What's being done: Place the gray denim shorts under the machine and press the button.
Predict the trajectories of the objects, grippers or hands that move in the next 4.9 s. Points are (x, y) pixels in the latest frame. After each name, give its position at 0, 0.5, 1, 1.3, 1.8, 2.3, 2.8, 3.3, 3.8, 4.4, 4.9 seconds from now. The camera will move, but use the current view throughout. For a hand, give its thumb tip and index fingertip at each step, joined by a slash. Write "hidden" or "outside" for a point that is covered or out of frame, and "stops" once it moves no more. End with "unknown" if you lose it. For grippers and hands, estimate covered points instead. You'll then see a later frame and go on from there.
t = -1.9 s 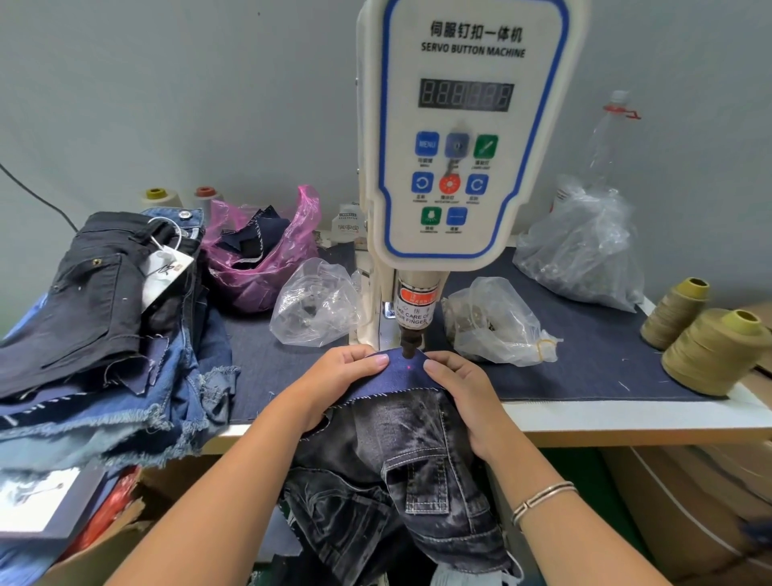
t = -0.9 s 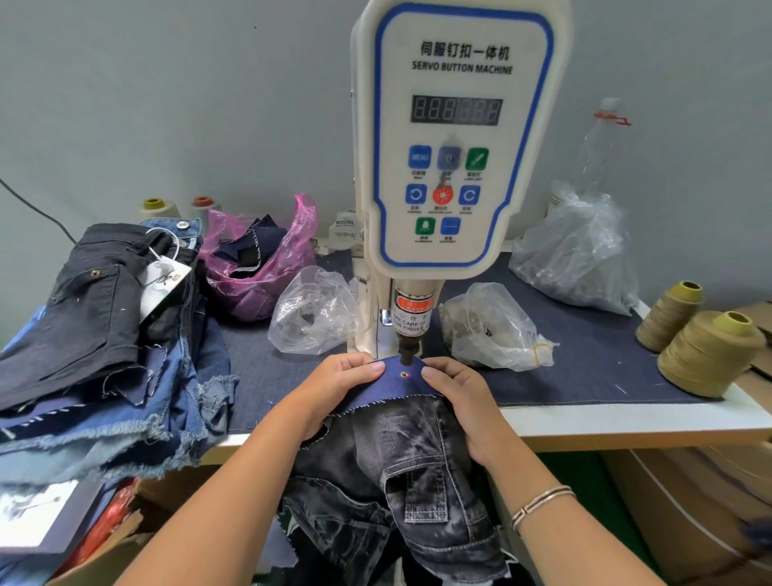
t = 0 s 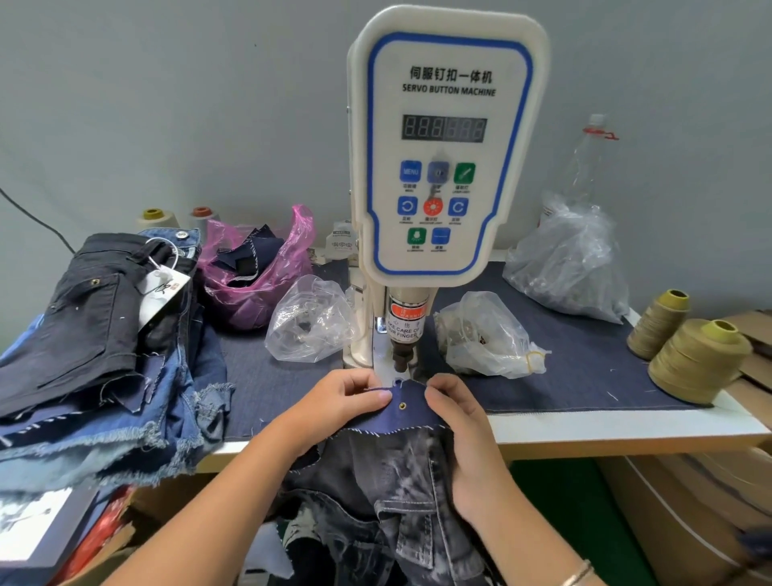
gray denim shorts: (386, 495) (298, 501) (245, 414) (294, 415) (308, 412) stops
left hand: (393, 395)/(380, 408) (324, 363)/(331, 341) (228, 261)/(237, 262) (250, 307)/(272, 270) (300, 370)/(305, 346) (308, 369)/(293, 366) (295, 376)/(294, 377) stops
right hand: (422, 395)/(425, 389) (342, 343)/(330, 328) (238, 398)/(236, 314) (256, 439)/(253, 381) (427, 376)/(414, 393) (478, 334)/(475, 336) (480, 333)/(478, 336) (473, 331)/(472, 341) (476, 333)/(476, 341) (471, 335)/(472, 344) (472, 337)/(472, 346)

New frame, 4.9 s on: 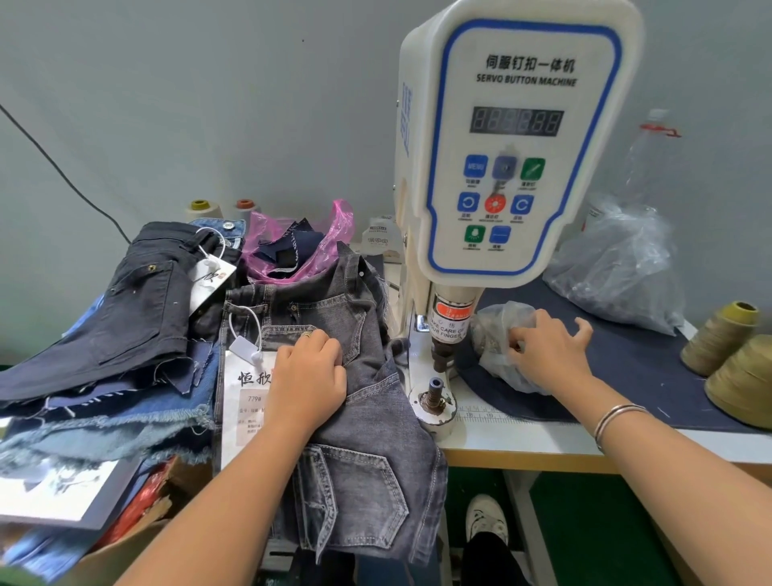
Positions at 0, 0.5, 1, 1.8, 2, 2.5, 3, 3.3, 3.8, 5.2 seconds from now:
gray denim shorts: (340, 405) (340, 405) (340, 405) (340, 405) (340, 405) (340, 405) (339, 408) (336, 423) stops
left hand: (330, 370)/(328, 372) (338, 372)/(350, 343) (343, 368)/(366, 340) (341, 370)/(363, 340) (340, 376)/(363, 340) (341, 370)/(361, 332) (294, 326)/(301, 314) (295, 320)/(302, 318) (261, 340)/(270, 324) (274, 337)/(281, 325)
right hand: (510, 341)/(509, 349) (514, 340)/(510, 347) (503, 344)/(513, 348) (440, 364)/(435, 376) (450, 365)/(433, 373) (420, 401)/(404, 391) (349, 340)/(375, 306) (321, 393)/(290, 340) (355, 295)/(351, 293) (352, 331)/(341, 327)

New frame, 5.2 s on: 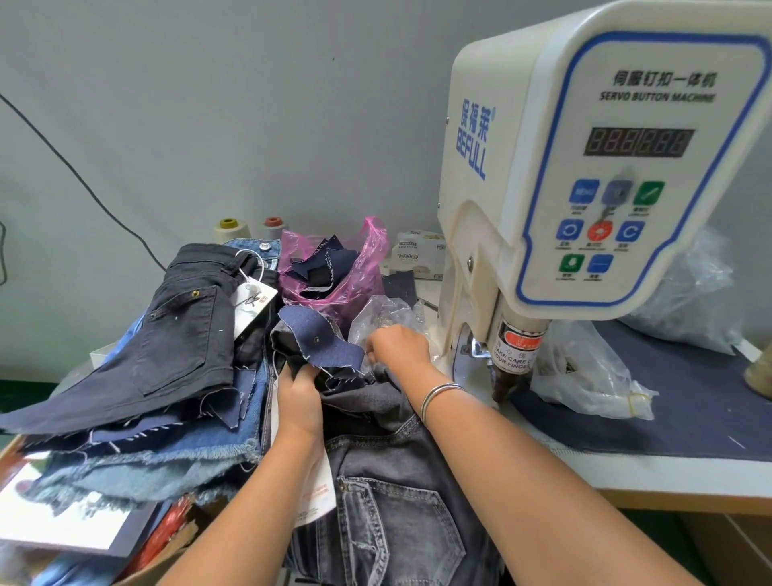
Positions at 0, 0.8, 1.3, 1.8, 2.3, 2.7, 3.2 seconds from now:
right hand: (389, 352)/(377, 347) (387, 328)/(385, 325) (391, 329)/(385, 323) (458, 418)/(450, 413) (505, 415)/(500, 399) (504, 410)/(503, 394) (492, 405)/(491, 396)

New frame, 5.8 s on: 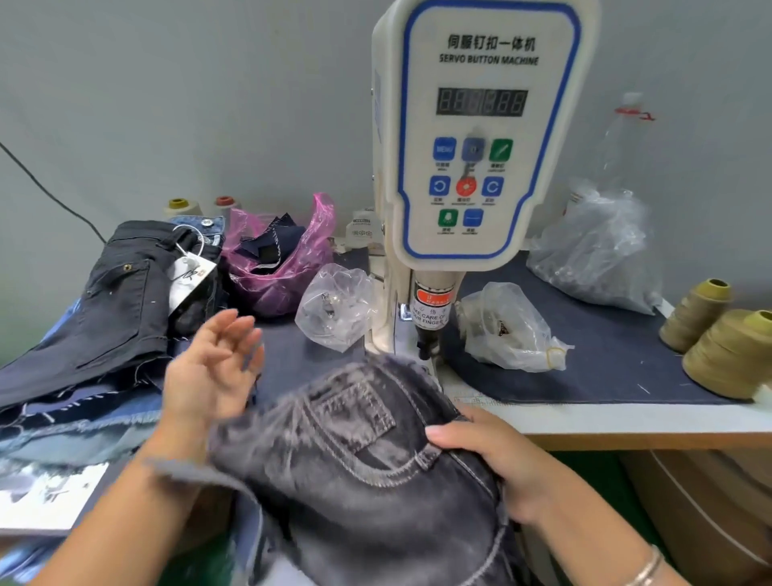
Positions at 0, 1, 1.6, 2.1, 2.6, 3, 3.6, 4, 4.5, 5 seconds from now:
gray denim shorts: (368, 483) (399, 466) (401, 448) (397, 449) (396, 449) (399, 454) stops
left hand: (244, 356)/(241, 318) (391, 417)/(406, 397) (400, 363)/(401, 354) (385, 375)/(395, 361) stops
right hand: (422, 442)/(401, 429) (432, 376)/(420, 375) (425, 353)/(411, 351) (425, 357)/(418, 332) (433, 359)/(425, 340) stops

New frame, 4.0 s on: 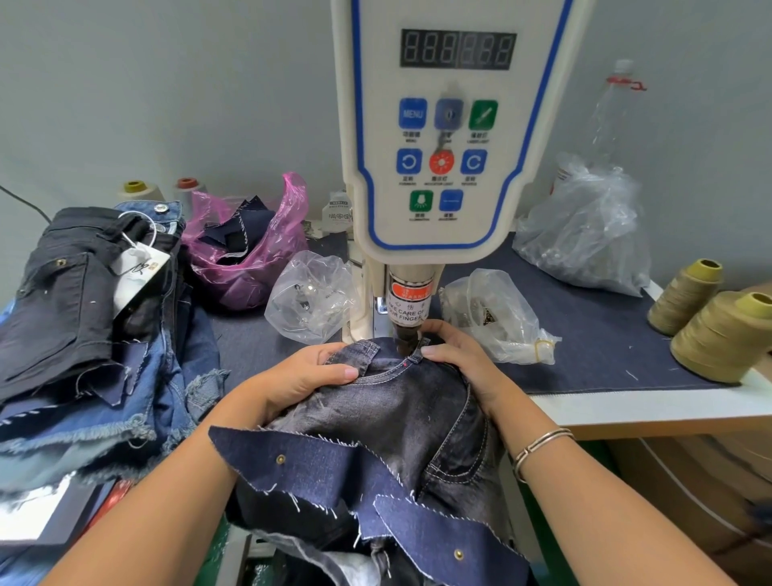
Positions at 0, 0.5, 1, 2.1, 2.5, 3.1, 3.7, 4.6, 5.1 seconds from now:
gray denim shorts: (380, 453) (379, 455) (383, 454) (373, 459) (373, 461) (373, 458) (372, 465) (343, 481) (343, 481)
left hand: (361, 376)/(372, 357) (359, 375)/(372, 358) (360, 372)/(372, 357) (348, 350)/(366, 364) (350, 353)/(364, 364) (347, 350)/(363, 364) (349, 361)/(364, 374) (355, 376)/(347, 388) (354, 374)/(348, 390)
right hand: (421, 354)/(410, 331) (421, 353)/(410, 329) (421, 351)/(409, 329) (485, 311)/(485, 309) (483, 313)/(480, 308) (488, 316)/(483, 314) (511, 325)/(508, 327) (400, 350)/(398, 363) (399, 356)/(400, 361)

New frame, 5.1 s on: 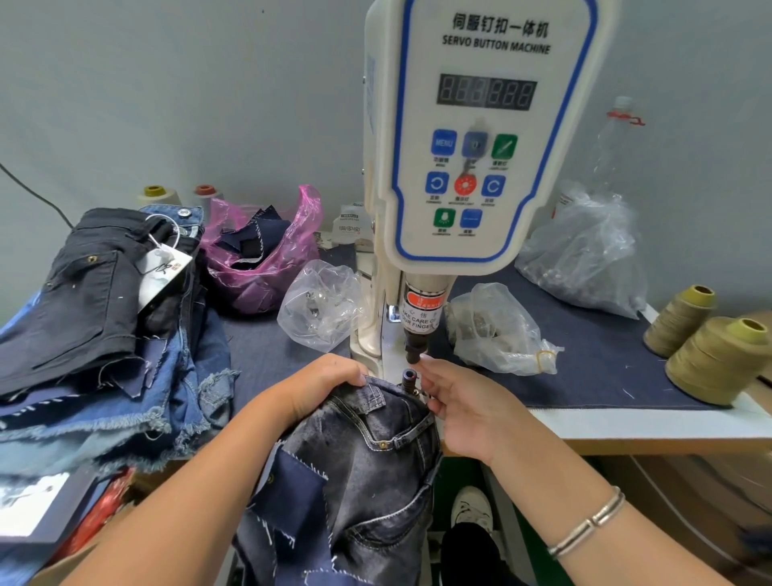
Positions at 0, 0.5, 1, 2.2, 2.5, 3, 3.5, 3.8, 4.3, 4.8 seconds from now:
gray denim shorts: (347, 483) (363, 486) (364, 491) (327, 464) (325, 464) (327, 462) (327, 466) (330, 471) stops
small metal rivet: hidden hidden hidden hidden hidden hidden hidden hidden (468, 378) (486, 382)
left hand: (363, 380)/(355, 395) (409, 370)/(406, 372) (411, 367)/(402, 357) (341, 365)/(313, 387) (339, 368)/(307, 386) (338, 374)/(303, 389) (340, 373)/(305, 390) (330, 374)/(323, 385) (340, 364)/(311, 385) (340, 363)/(311, 385)
right hand: (407, 364)/(407, 368) (402, 371)/(395, 366) (408, 384)/(394, 363) (336, 313)/(329, 313) (319, 313)/(314, 313) (315, 316)/(307, 321) (317, 313)/(311, 312) (308, 326)/(305, 321) (468, 381)/(462, 376) (495, 393)/(490, 383)

